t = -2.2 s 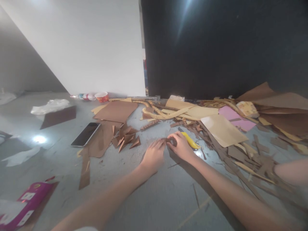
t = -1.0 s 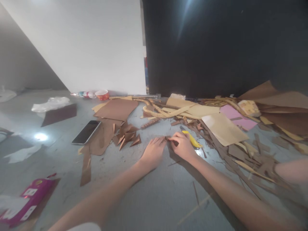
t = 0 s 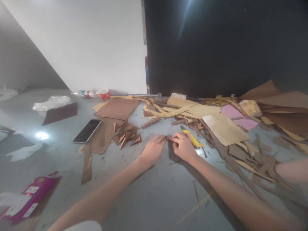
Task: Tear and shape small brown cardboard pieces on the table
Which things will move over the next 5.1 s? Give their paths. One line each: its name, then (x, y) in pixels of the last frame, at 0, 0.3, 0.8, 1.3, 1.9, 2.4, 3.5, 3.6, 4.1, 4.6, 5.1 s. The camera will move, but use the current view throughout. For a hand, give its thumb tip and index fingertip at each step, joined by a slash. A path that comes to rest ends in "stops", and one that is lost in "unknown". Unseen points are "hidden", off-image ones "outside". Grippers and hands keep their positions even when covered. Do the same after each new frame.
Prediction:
right hand: (175, 142)/(168, 141) (175, 143)/(169, 143) (173, 145)/(168, 143) (173, 147)/(169, 145) (173, 143)/(169, 141) (167, 145)/(167, 141) (170, 140)/(171, 143) (170, 139)/(171, 143) stops

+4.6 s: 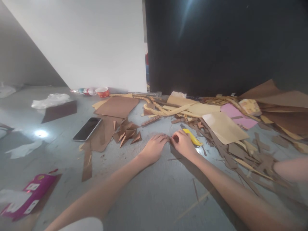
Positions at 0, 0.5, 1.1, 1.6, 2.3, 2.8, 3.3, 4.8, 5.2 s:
left hand: (161, 146)/(171, 141) (161, 146)/(171, 142) (162, 142)/(168, 138) (165, 143)/(166, 144) (164, 141)/(166, 145) (165, 142)/(167, 142) (164, 146)/(166, 147) (159, 148)/(170, 143) (164, 148)/(170, 144)

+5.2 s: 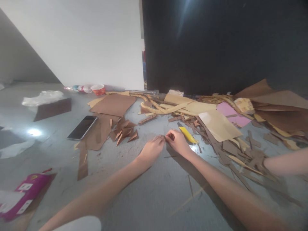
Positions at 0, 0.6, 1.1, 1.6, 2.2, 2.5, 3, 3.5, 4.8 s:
small brown cardboard piece: (166, 137) (166, 138) (162, 137) (162, 139) (163, 143) (163, 143) (163, 143) (163, 142) (165, 139)
left hand: (161, 146)/(166, 142) (161, 145)/(166, 143) (158, 138)/(162, 133) (162, 137)/(161, 137) (163, 138)/(164, 145) (164, 139)/(162, 147) (163, 138)/(161, 147) (162, 138)/(163, 140) (162, 143)/(163, 142)

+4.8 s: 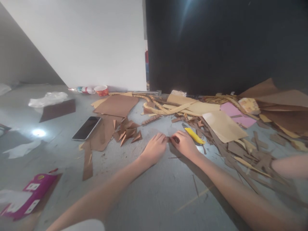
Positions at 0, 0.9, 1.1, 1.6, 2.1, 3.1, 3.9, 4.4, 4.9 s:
left hand: (165, 143)/(167, 143) (165, 146)/(169, 144) (165, 146)/(170, 144) (164, 146)/(170, 143) (165, 145)/(169, 143) (165, 147)/(172, 143) (164, 144)/(169, 143) (163, 142)/(168, 143) (159, 142)/(168, 139)
right hand: (171, 138)/(173, 140) (172, 140)/(171, 143) (172, 141)/(172, 145) (174, 143)/(175, 148) (174, 143)/(174, 149) (175, 143)/(174, 149) (181, 144)/(173, 142) (178, 145)/(173, 145) (176, 146)/(171, 144)

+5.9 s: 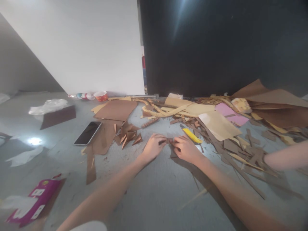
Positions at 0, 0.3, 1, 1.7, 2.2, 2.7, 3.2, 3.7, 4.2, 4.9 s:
left hand: (166, 142)/(169, 142) (166, 142)/(169, 142) (165, 148)/(169, 144) (164, 150)/(168, 145) (164, 150)/(168, 144) (164, 150)/(169, 143) (164, 150)/(170, 144) (164, 152)/(169, 145) (165, 152)/(170, 144) (162, 143)/(167, 142)
right hand: (176, 146)/(171, 146) (176, 146)/(170, 145) (175, 147)/(171, 145) (173, 144)/(170, 143) (171, 145)/(170, 145) (171, 146)/(171, 148) (171, 146)/(171, 148) (171, 146)/(171, 150) (169, 144)/(167, 141) (171, 144)/(171, 146)

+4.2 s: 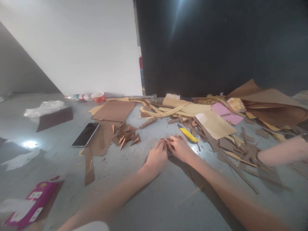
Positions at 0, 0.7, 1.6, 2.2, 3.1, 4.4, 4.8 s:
small brown cardboard piece: (166, 141) (165, 141) (165, 142) (166, 142) (166, 143) (169, 147) (168, 148)
left hand: (163, 152)/(168, 144) (160, 143)/(165, 142) (162, 143)/(164, 142) (163, 145)/(164, 144) (162, 143)/(166, 145) (161, 149)/(168, 144) (161, 148)/(167, 146)
right hand: (167, 144)/(164, 141) (168, 143)/(169, 146) (168, 143)/(166, 143) (168, 144)/(169, 142) (171, 141)/(169, 142) (170, 143)/(170, 146) (172, 146)/(172, 150)

